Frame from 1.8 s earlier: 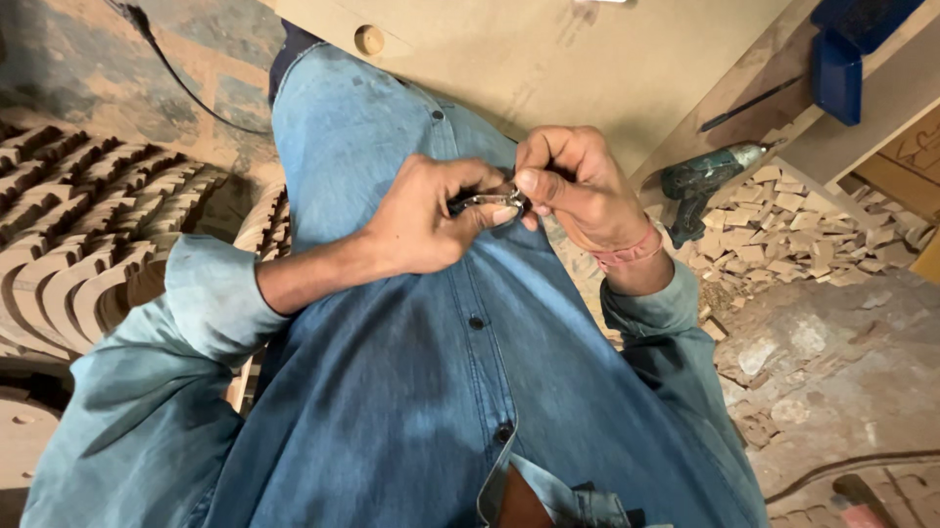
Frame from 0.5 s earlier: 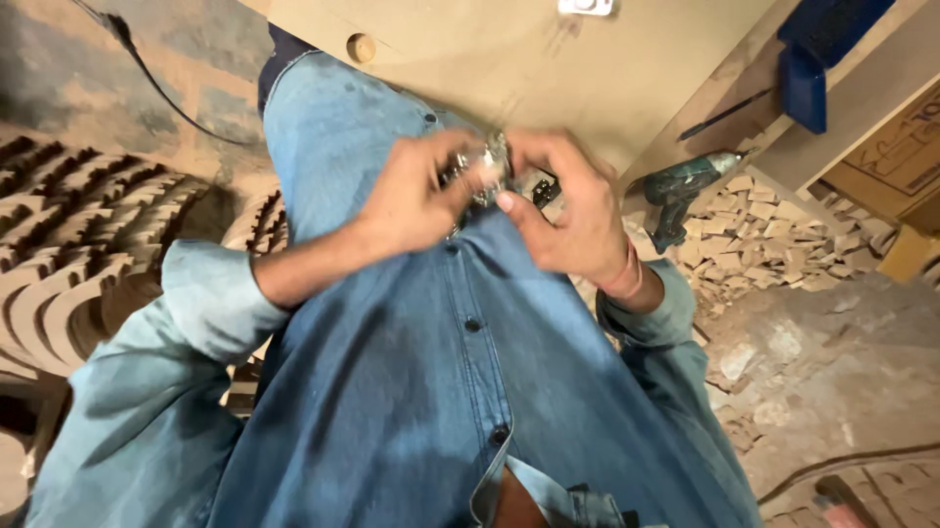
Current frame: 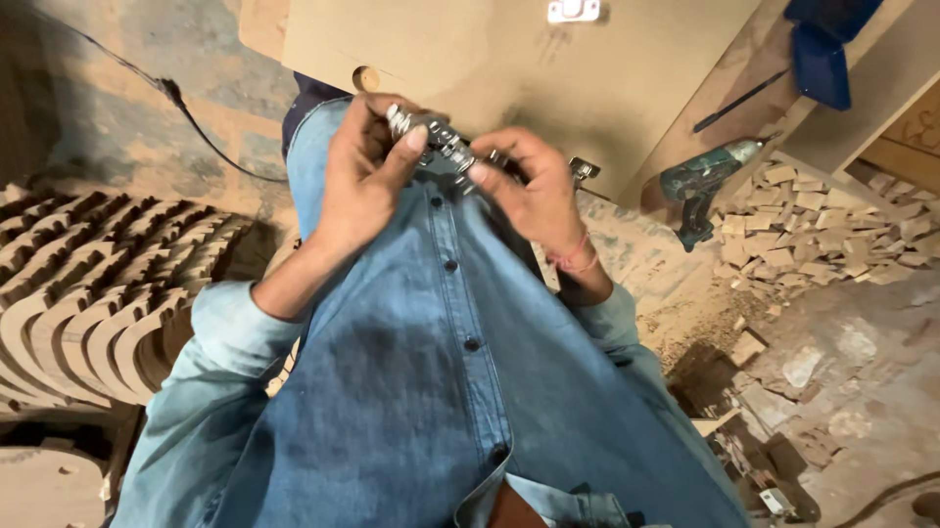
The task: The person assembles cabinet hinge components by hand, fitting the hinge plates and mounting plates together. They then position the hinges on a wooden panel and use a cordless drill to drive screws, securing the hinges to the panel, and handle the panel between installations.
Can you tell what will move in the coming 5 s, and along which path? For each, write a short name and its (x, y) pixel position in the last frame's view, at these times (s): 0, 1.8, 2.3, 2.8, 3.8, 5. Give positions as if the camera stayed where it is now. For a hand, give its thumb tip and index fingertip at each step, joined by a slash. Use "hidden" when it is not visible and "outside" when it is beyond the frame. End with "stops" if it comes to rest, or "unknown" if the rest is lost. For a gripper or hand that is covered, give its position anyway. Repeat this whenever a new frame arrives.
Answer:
metal cabinet hinge: (438, 142) (370, 108) (363, 104) (363, 103) (373, 108) (380, 117)
left hand: (421, 134)/(416, 115) (380, 94)/(363, 93) (371, 92)/(360, 96) (371, 89)/(358, 94) (378, 86)/(374, 107) (395, 98)/(390, 93)

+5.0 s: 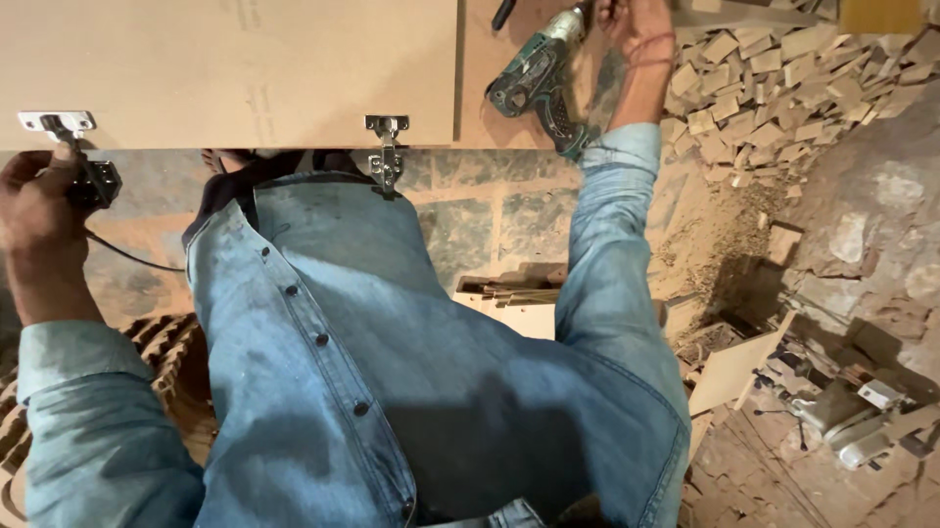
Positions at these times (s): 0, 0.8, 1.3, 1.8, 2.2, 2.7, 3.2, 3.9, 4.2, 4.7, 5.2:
metal cabinet hinge: (73, 150) (75, 152) (71, 150) (77, 153) (75, 148) (88, 142) (113, 141) (130, 140) (135, 140) (140, 137) (146, 137)
teal cordless drill: (538, 76) (538, 76) (538, 76) (538, 76) (533, 71) (560, 219) (452, 290) (300, 234) (294, 218) (268, 204) (243, 193)
left hand: (74, 120)/(76, 118) (66, 126)/(68, 131) (63, 121)/(72, 122) (69, 127)/(80, 141) (68, 124)/(75, 126) (70, 130)/(95, 140) (88, 140)/(107, 156) (102, 143)/(117, 157) (107, 144)/(120, 159) (114, 147)/(126, 159) (119, 149)/(131, 162)

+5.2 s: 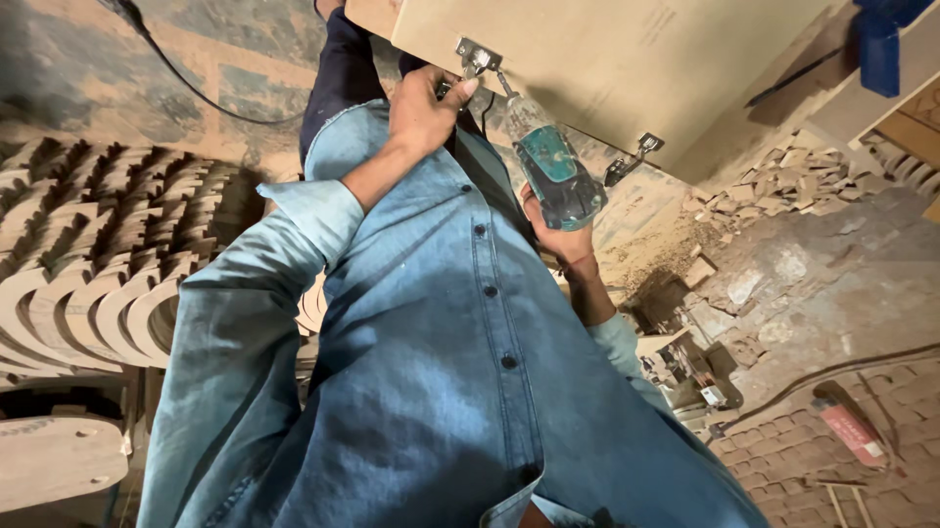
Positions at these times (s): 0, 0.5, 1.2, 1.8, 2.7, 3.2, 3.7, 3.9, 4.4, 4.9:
teal cordless drill: (552, 164) (539, 147) (534, 136) (520, 125) (621, 252) (622, 249) (613, 249) (605, 238) (552, 222) (511, 154)
right hand: (528, 199)/(525, 191) (527, 184)/(535, 155) (526, 172)/(541, 137) (523, 164)/(548, 115) (612, 265)/(630, 243) (612, 263)/(626, 248) (598, 257)/(613, 237) (584, 255)/(601, 231) (540, 243)/(550, 211) (503, 183)/(515, 146)

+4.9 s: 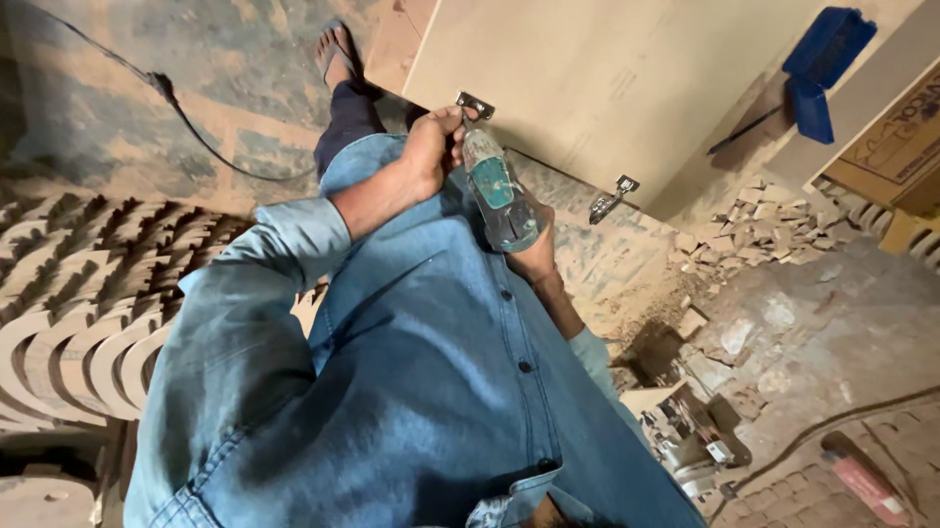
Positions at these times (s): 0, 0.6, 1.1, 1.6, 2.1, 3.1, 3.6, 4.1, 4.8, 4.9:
teal cordless drill: (496, 191) (508, 189) (507, 184) (516, 178) (525, 176) (578, 264) (691, 209) hidden hidden hidden
left hand: (463, 107)/(480, 112) (468, 113)/(482, 116) (468, 116)/(481, 118) (497, 143)/(511, 162) (497, 133)/(515, 155) (528, 216)/(525, 222) (588, 275)/(588, 267) (571, 316)/(565, 304) (543, 377)/(546, 368) (526, 386)/(530, 384)
right hand: (489, 216)/(499, 184) (500, 222)/(518, 193) (492, 216)/(504, 186) (500, 209)/(503, 186) (507, 210)/(512, 190) (553, 274)/(576, 259) (695, 223)/(721, 221) unknown

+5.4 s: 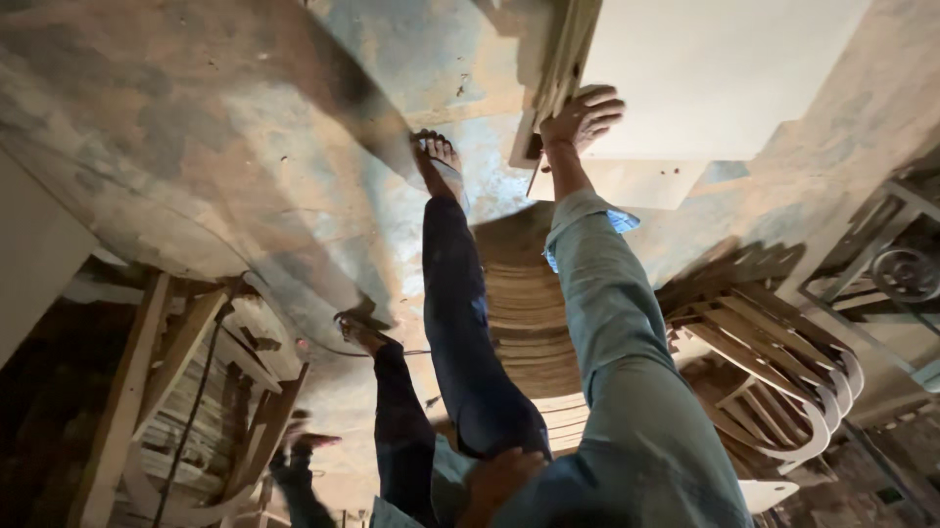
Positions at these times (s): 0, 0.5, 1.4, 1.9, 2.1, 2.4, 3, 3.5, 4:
wooden panel with two hinge holes: (712, 73) (762, 20) (798, 98) outside outside (536, 456) outside outside outside
left hand: (544, 455)/(559, 437) (542, 445)/(554, 431) (573, 477)/(577, 471) (595, 494)/(594, 483) (528, 464)/(522, 443) (392, 462)/(394, 430) outside outside outside
right hand: (538, 97)/(646, 57) (592, 62)/(701, 30) (694, 244)/(694, 246) (764, 280)/(751, 268) (771, 273)/(780, 263) (617, 377)/(627, 367) outside outside outside

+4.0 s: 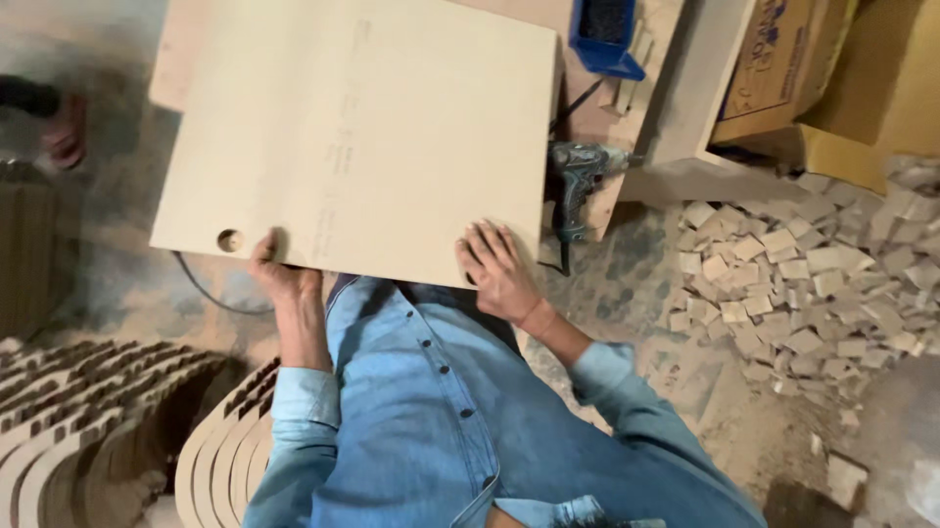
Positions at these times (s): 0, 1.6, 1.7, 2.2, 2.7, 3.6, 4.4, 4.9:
wooden panel with two hinge holes: (367, 132) (342, 72) stops
metal cabinet hinge: hidden (416, 15) (386, 127) (420, 172) (407, 88) stops
black pen: (579, 101) (579, 101) (579, 101) (579, 101) (579, 101) (554, 111) (443, 188) (472, 155)
small wooden marking jig: (632, 73) hidden hidden hidden hidden (429, 210) (428, 215) (378, 199)
left hand: (263, 230)/(267, 204) (318, 89)/(304, 58) (361, 134)/(357, 106) (421, 176)/(418, 166) (475, 145)/(472, 122) (408, 191)/(405, 189) (453, 198)/(443, 197) (383, 181)/(377, 180)
right hand: (479, 274)/(460, 242) outside (402, 107)/(402, 99) (557, 102)/(562, 96) (630, 69)/(652, 54) (559, 112)/(561, 96) (430, 194)/(422, 187) (448, 168)/(448, 159)

